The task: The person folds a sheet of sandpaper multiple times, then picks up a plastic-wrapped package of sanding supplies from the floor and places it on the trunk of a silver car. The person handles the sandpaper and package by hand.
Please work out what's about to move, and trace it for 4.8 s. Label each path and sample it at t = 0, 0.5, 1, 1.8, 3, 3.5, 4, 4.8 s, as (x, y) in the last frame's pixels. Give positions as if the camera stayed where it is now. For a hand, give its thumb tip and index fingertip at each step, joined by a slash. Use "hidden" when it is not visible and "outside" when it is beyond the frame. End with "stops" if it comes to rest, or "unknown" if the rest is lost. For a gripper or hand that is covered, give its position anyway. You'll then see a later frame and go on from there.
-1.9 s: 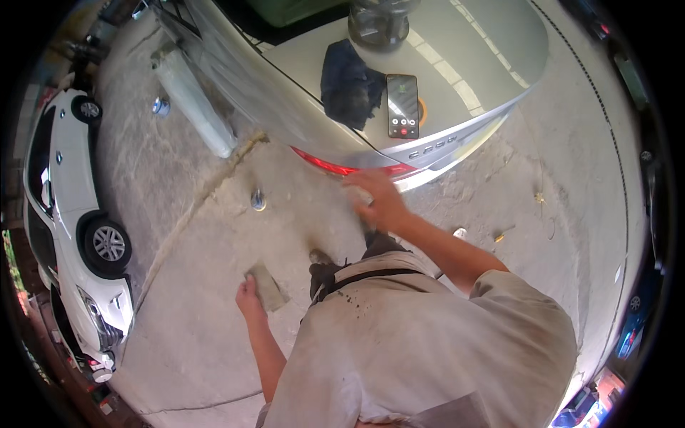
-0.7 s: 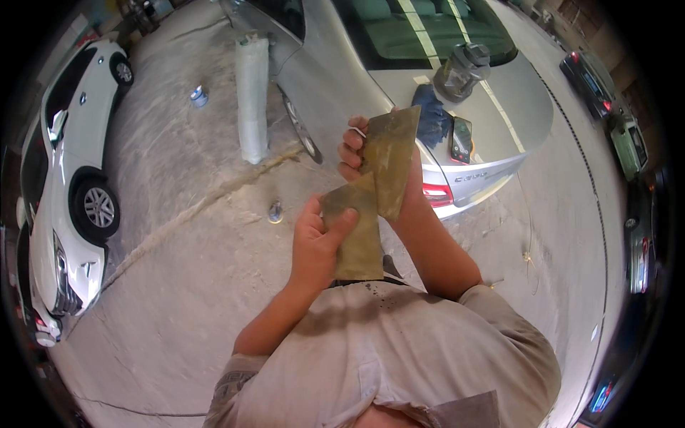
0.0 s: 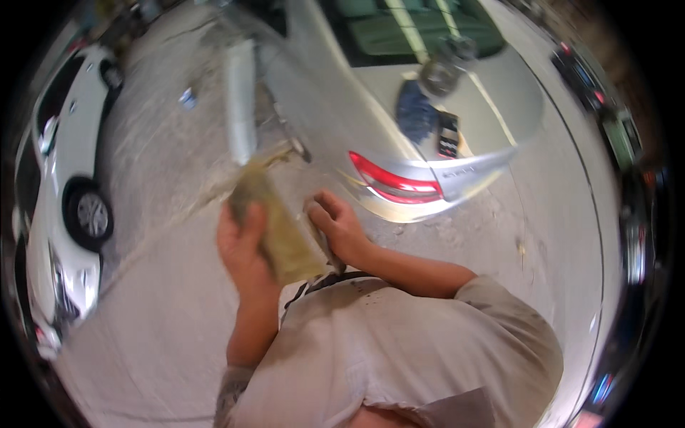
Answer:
yellowish rectangular sheet with a dark end: (273, 225) (285, 217) (293, 209) (335, 228) (331, 216) (312, 193) (369, 223) (298, 183)
yellowish rectangular sheet: (324, 238) (318, 213) (336, 188) (372, 168) (355, 183) (358, 229) (395, 152) (359, 222)
left hand: (252, 203)/(252, 184) (274, 190)/(278, 174) (279, 188)/(282, 179) (328, 205)/(327, 191) (323, 195)/(315, 180) (302, 168)/(294, 156) (359, 203)/(350, 189) (280, 163)/(272, 156)
right hand: (307, 211)/(306, 204) (331, 198)/(331, 192) (342, 208)/(340, 184) (381, 123)/(348, 141) (366, 187)/(323, 140) (345, 200)/(315, 159) (423, 104)/(349, 105) (355, 194)/(331, 190)

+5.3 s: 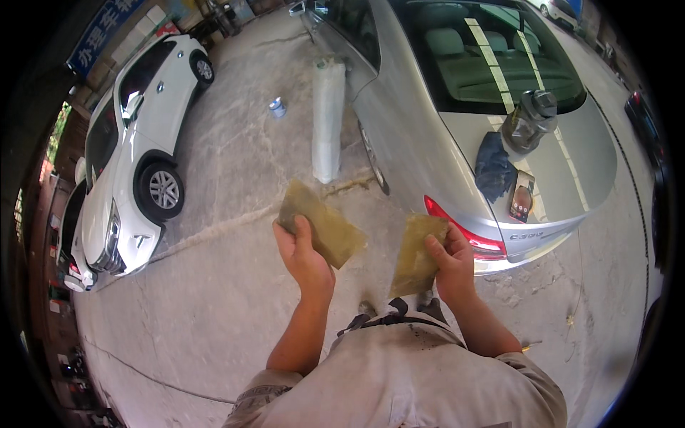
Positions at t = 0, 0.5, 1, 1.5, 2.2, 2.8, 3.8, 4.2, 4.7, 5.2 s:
yellowish rectangular sheet with a dark end: (320, 225) (332, 219) (331, 226) (352, 237) (374, 292) (375, 290) (394, 284) (399, 277) hidden hidden
yellowish rectangular sheet: (417, 256) (401, 250) (411, 247) (403, 246) (371, 236) (361, 264) (385, 250) (392, 246) hidden hidden
left hand: (299, 217)/(298, 208) (320, 223)/(303, 214) (324, 234)/(304, 227) (353, 251)/(329, 236) (361, 273)/(354, 266) (295, 236)/(303, 234) (291, 275)/(289, 286) (298, 307)/(292, 315) (307, 333)/(305, 336) (346, 319)/(341, 316)
right hand: (430, 238)/(427, 221) (419, 234)/(417, 217) (428, 233)/(427, 215) (416, 231)/(416, 214) (377, 237)/(376, 222) (367, 266)/(364, 248) (387, 253)/(392, 236) (396, 250)/(398, 234) (417, 282)/(410, 275) (432, 309)/(426, 305)

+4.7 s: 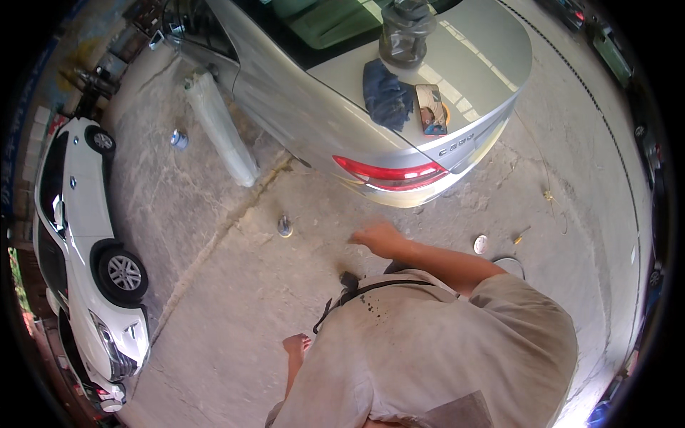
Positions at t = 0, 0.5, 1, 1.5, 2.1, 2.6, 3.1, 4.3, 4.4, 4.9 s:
yellowish rectangular sheet with a dark end: hidden hidden hidden hidden (331, 271) (325, 272) (312, 276) (280, 284) (296, 286) (301, 296)
yellowish rectangular sheet: hidden hidden hidden hidden (307, 229) (296, 243) (290, 239) (316, 225) (310, 241) (322, 219)
left hand: (304, 332)/(305, 335) (328, 302)/(323, 302) (337, 328)/(336, 329) (319, 324)/(315, 326) (279, 234)/(299, 237) (287, 233)/(298, 222) (282, 238)/(283, 226) (267, 251)/(270, 242) (283, 249)/(279, 234) (287, 259)/(288, 255)
right hand: (365, 242)/(355, 239) (399, 256)/(392, 254) (444, 283)/(445, 280) (417, 225)/(418, 224) (307, 220)/(291, 203) (298, 237)/(282, 225) (289, 232)/(270, 209) (312, 224)/(308, 211) (309, 237)/(305, 225) (318, 213)/(317, 203)

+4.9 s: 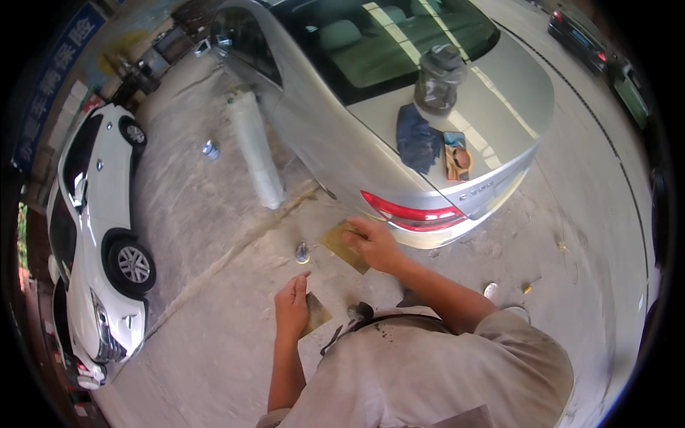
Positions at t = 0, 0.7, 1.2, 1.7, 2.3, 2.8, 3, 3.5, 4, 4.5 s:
yellowish rectangular sheet with a dark end: (315, 315) (319, 321) (304, 321) (310, 328) (271, 357) hidden hidden hidden hidden (248, 330)
yellowish rectangular sheet: (347, 246) (356, 250) (350, 260) (335, 289) (348, 260) (348, 270) (349, 271) (349, 272) (351, 272) (354, 267)
left hand: (308, 277)/(308, 274) (312, 279)/(312, 288) (290, 275)/(298, 291) (318, 285)/(316, 285) (258, 302)/(249, 298) (268, 377)/(148, 385) (299, 392)/(267, 427) (308, 423)/(310, 407) (320, 406)/(326, 401) (324, 337)/(327, 338)
right hand: (344, 240)/(345, 231) (354, 245)/(350, 238) (347, 255)/(346, 243) (334, 287)/(329, 277) (343, 256)/(344, 246) (346, 265)/(345, 254) (344, 266)/(341, 254) (347, 267)/(345, 255) (344, 267)/(343, 257) (349, 263)/(348, 252)

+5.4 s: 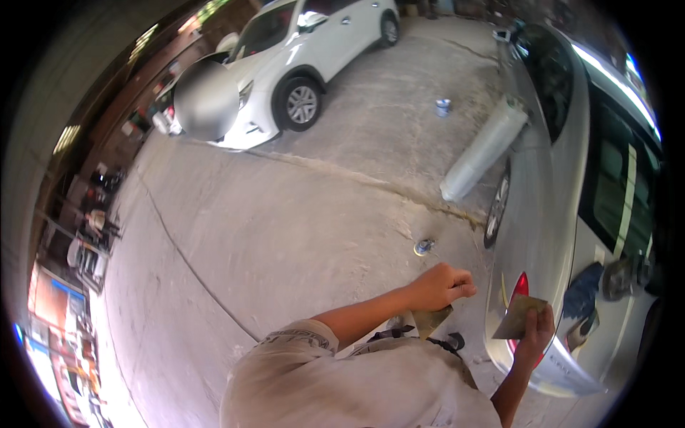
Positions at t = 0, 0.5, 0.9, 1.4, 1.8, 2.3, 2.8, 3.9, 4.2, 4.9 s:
yellowish rectangular sheet with a dark end: (429, 319) (428, 327) (430, 317) (432, 302) (439, 300) (486, 313) (514, 306) (504, 323) (505, 321) (498, 318)
yellowish rectangular sheet: (518, 318) (492, 307) (470, 276) (464, 263) (467, 253) (473, 249) (481, 263) (493, 292) (493, 290) (485, 288)
left hand: (474, 290)/(465, 291) (478, 302)/(470, 302) (465, 276)/(451, 294) (456, 256)/(446, 274) (457, 248)/(450, 269) (465, 255)/(465, 264) (480, 278)/(481, 275) (415, 292)/(407, 300) (389, 332)/(390, 328) (454, 293)/(463, 290)
right hand: (530, 310)/(531, 305) (504, 299)/(508, 288) (512, 301)/(504, 301) (483, 311)/(465, 318) (456, 318)/(458, 306) (506, 306)/(505, 296) (524, 294)/(526, 283) (518, 308)/(518, 301) (519, 306)/(519, 299) (508, 303)/(511, 294)

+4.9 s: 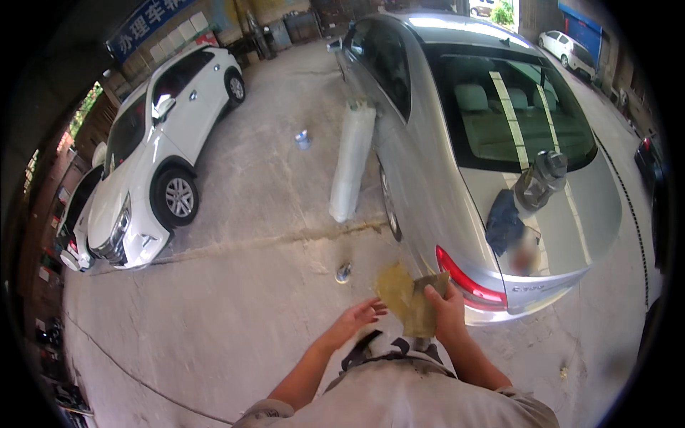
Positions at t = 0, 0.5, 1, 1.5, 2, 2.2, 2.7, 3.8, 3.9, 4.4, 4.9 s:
yellowish rectangular sheet with a dark end: (426, 305) (430, 310) (423, 303) (425, 297) (412, 314) (406, 322) (411, 303) (385, 309) (383, 308) (383, 316) (416, 291)
yellowish rectangular sheet: (396, 289) (366, 304) (374, 318) (381, 322) (392, 336) (387, 333) (376, 324) (387, 325) (386, 324) (403, 324) (417, 324)
left hand: (371, 309)/(382, 299) (367, 293)/(379, 288) (381, 303)/(384, 296) (395, 319)/(394, 300) (403, 333)/(403, 309) (403, 340)/(403, 317) (394, 330)/(385, 305) (394, 331)/(397, 317) (391, 329)/(393, 317) (348, 294)/(351, 293) (329, 285)/(330, 285)
right hand: (427, 288)/(426, 278) (445, 283)/(430, 284) (431, 284)/(412, 283) (430, 286)/(434, 270) (410, 313)/(412, 302) (400, 324)/(401, 317) (410, 300)/(414, 290) (386, 322)/(399, 306) (385, 323)/(399, 307) (387, 328)/(400, 316) (415, 300)/(428, 288)

